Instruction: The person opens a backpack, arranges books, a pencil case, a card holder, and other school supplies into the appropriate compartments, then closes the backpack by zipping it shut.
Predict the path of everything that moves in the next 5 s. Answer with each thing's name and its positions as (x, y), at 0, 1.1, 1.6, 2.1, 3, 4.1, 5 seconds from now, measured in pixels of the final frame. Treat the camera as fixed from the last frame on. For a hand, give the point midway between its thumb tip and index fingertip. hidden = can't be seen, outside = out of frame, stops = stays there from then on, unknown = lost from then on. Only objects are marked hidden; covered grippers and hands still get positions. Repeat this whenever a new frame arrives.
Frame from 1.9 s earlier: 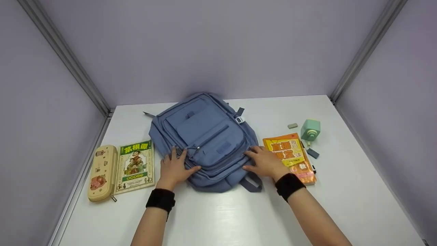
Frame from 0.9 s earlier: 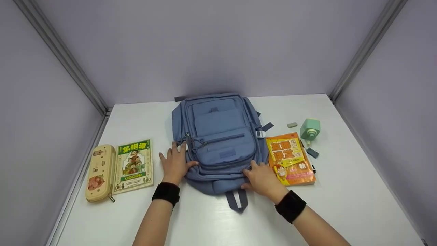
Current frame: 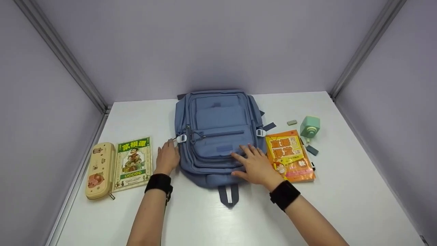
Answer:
left hand: (176, 142) (176, 147) (176, 145) (177, 148) (180, 168) (204, 186) (213, 169)

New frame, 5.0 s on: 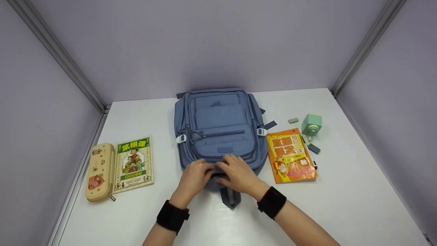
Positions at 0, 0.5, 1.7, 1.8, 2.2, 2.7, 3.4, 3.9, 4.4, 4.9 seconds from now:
left hand: (214, 169) (213, 167) (207, 165) (207, 165) (207, 165) (206, 166) (206, 167) (228, 167) (235, 165) (231, 166)
right hand: (217, 171) (211, 173) (224, 175) (228, 174) (244, 172) (256, 169) (273, 161) (268, 163) (267, 161) (271, 155)

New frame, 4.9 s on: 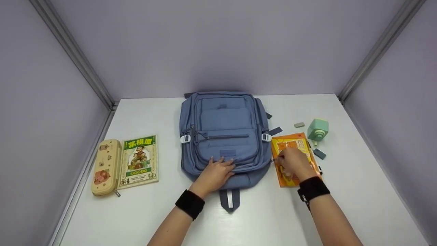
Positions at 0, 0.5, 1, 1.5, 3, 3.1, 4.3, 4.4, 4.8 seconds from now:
left hand: (236, 168) (235, 171) (234, 172) (234, 172) (228, 156) (228, 155) (205, 149) stops
right hand: (277, 159) (279, 151) (279, 143) (275, 136) (241, 156) (241, 156) (249, 148) (250, 149) (251, 145)

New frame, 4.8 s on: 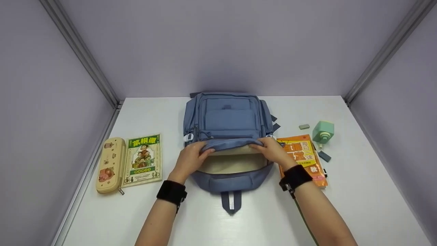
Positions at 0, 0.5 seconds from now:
left hand: (211, 148) (164, 142)
right hand: (255, 147) (260, 133)

